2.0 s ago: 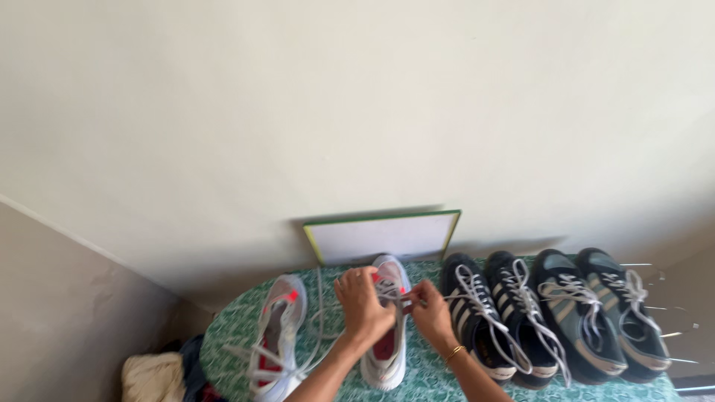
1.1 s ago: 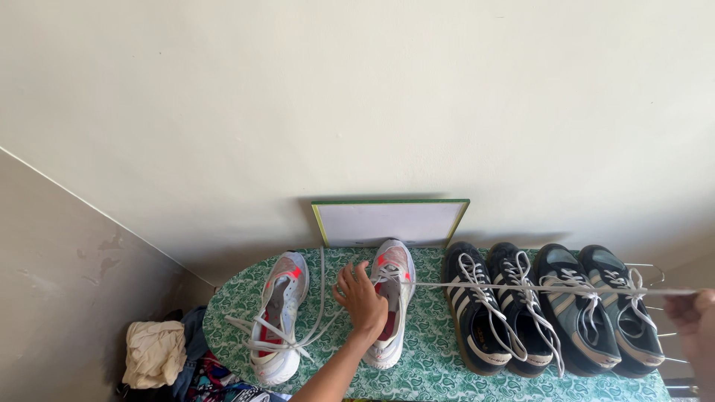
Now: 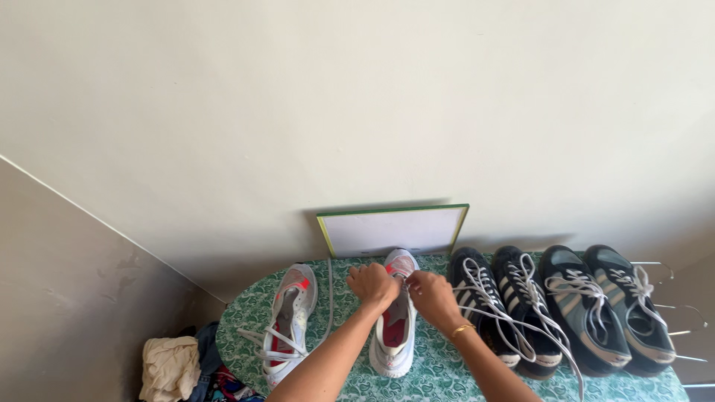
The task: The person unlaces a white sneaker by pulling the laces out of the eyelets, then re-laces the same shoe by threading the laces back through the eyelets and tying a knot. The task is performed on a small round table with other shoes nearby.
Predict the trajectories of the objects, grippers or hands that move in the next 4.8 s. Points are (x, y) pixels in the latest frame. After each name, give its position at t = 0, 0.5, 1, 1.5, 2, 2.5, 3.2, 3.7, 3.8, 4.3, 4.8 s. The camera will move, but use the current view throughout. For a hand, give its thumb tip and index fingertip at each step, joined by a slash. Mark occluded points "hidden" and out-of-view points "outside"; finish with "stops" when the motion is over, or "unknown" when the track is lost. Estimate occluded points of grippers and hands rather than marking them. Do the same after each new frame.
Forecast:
white shoelace: (407, 283) (404, 286) (403, 284) (399, 289) (420, 292) (484, 285) (413, 293) (378, 291) stops
left hand: (400, 278)/(382, 280) (399, 288)/(388, 290) (390, 280)/(394, 288) (383, 292)/(377, 293) (370, 292)/(368, 294) (371, 294)/(368, 295) (374, 302)/(373, 299) (368, 302)/(369, 299) (368, 302)/(369, 299) (369, 304)/(369, 298) (373, 302)/(377, 298)
right hand: (413, 287)/(410, 282) (411, 294)/(413, 291) (410, 295)/(414, 292) (416, 292)/(419, 295) (478, 292)/(493, 303) (655, 262)/(682, 273) (463, 230)/(459, 232) (385, 303)/(390, 298) (384, 303)/(390, 299) (381, 299)/(386, 297) (381, 297)/(386, 301)

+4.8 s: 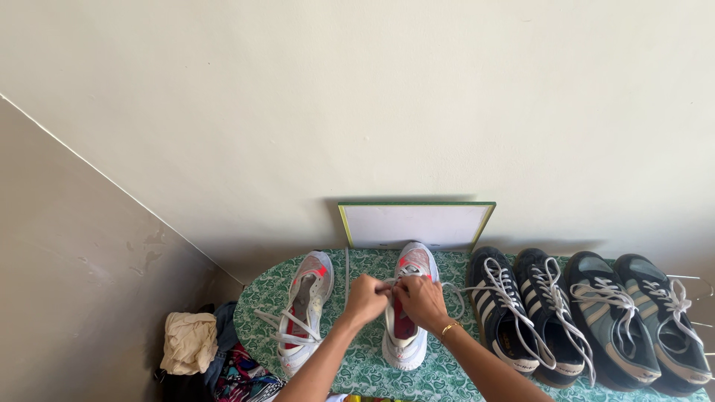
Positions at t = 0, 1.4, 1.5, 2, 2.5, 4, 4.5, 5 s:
white sneaker with red accents: (407, 308) (399, 303) (399, 302) (416, 296) (417, 297) (417, 305) stops
white shoelace: (393, 285) (357, 288) (355, 288) (335, 288) (377, 288) (395, 285) (389, 279) (345, 252)
left hand: (388, 293)/(393, 289) (260, 267)/(262, 266) (257, 272)/(259, 271) (183, 289)/(177, 286) (291, 284)/(288, 267) (384, 276)/(379, 286) (374, 259)/(366, 273) (277, 186)/(280, 200)
right hand: (397, 288)/(402, 293) (417, 304)/(429, 296) (417, 301)/(429, 294) (433, 295)/(442, 288) (428, 311)/(434, 297) (424, 305)/(416, 296) (417, 278)/(416, 277) (429, 316)/(427, 291)

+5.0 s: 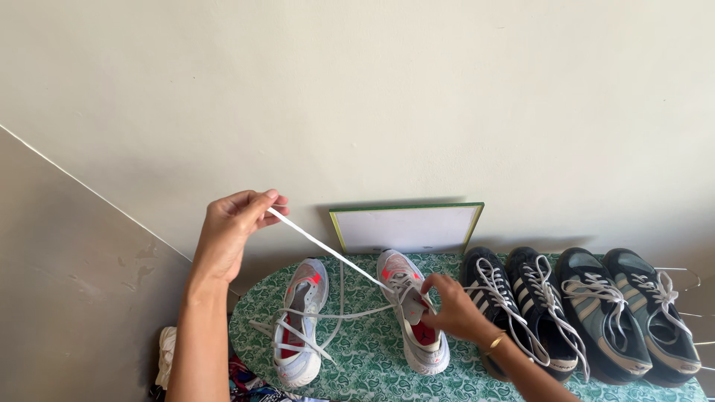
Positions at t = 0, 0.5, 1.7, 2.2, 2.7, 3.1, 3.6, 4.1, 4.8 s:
white shoelace: (341, 258) (361, 279) (421, 287) (421, 286) (423, 286) (416, 287) (416, 293) (431, 293) (499, 288)
left hand: (272, 195)/(276, 209) (336, 209)/(370, 249) (419, 287)/(417, 285) (426, 291)/(424, 290) (423, 295)/(422, 285) (418, 297)/(410, 285) (415, 306)/(410, 278) (396, 307)/(385, 274) (403, 307)/(393, 277)
right hand: (427, 319)/(424, 294) (410, 311)/(409, 304) (435, 292)/(434, 285) (438, 293)/(432, 290) (438, 292)/(430, 290) (431, 297)/(432, 295) (432, 293)/(434, 294) (490, 294)/(484, 287) (680, 263)/(665, 265)

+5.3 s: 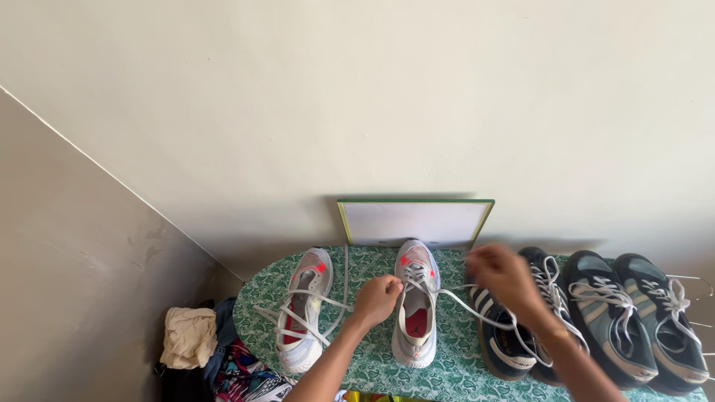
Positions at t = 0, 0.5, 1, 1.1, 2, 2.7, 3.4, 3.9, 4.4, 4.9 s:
white shoelace: (441, 291) (409, 279) (408, 279) (408, 279) (409, 279) (407, 281) (406, 278) (411, 279) (408, 279) (384, 293)
left hand: (400, 284)/(397, 284) (398, 302)/(396, 297) (397, 302)/(396, 301) (395, 303)/(395, 302) (395, 302)/(396, 299) (395, 295)/(392, 297) (390, 296)/(392, 297) (389, 292)/(386, 294) (381, 290)/(383, 291) (325, 292)/(329, 291)
right hand: (475, 261)/(471, 260) (406, 300)/(408, 297) (404, 304)/(405, 301) (403, 304)/(404, 300) (406, 299)/(405, 305) (409, 311)/(413, 297) (407, 303)/(410, 292) (437, 246)/(444, 246) (420, 303)/(423, 279) (424, 299)/(437, 288)

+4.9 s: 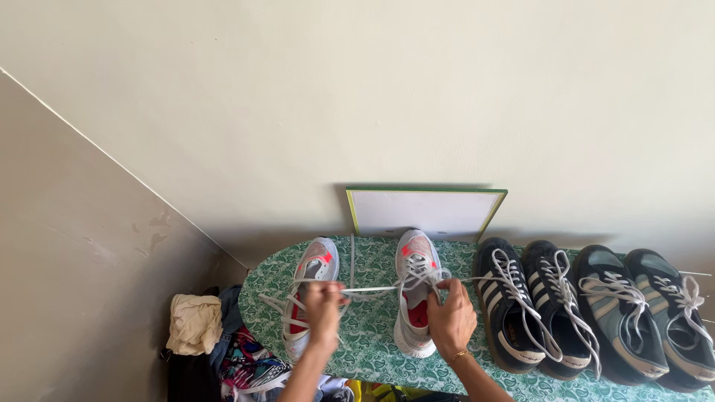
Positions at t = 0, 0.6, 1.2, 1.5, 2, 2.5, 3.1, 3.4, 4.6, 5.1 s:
white shoelace: (391, 287) (375, 294) (404, 285) (412, 281) (411, 277) (385, 292) (410, 283) (393, 273) (429, 272) (430, 271)
left hand: (332, 285)/(335, 284) (295, 309)/(298, 308) (375, 298)/(380, 283) (405, 291)/(403, 289) (390, 294)/(390, 292) (304, 293)/(314, 301) (402, 284)/(400, 281) (312, 247)/(319, 253) (428, 291)/(435, 290) (432, 291)/(434, 294)
right hand: (432, 294)/(446, 283) (438, 291)/(450, 267) (434, 293)/(452, 275) (431, 294)/(447, 280) (434, 298)/(445, 280) (438, 298)/(446, 273) (439, 296)/(449, 279) (440, 297)/(455, 279) (441, 295)/(440, 290) (442, 296)/(437, 292)

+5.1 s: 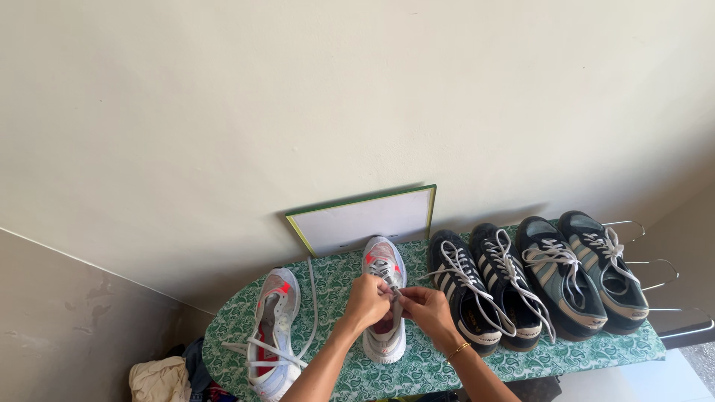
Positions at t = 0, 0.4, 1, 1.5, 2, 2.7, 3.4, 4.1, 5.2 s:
white shoelace: (384, 277) (384, 277) (388, 284) (389, 283) (419, 287) (406, 295) (373, 293) (383, 295) (375, 272)
left hand: (391, 296)/(393, 298) (390, 299)/(390, 299) (387, 296)/(387, 293) (410, 302)/(360, 257) (395, 304)/(338, 268) (370, 287)/(362, 301) (354, 298)/(355, 308) (345, 293)/(356, 302) (372, 272)/(370, 292)
right hand: (401, 298)/(398, 295) (395, 302)/(397, 295) (400, 295)/(400, 294) (416, 292)/(413, 291) (536, 249)/(521, 255) (508, 242)/(501, 242) (387, 300)/(398, 280) (421, 293)/(413, 310) (378, 278)/(376, 271)

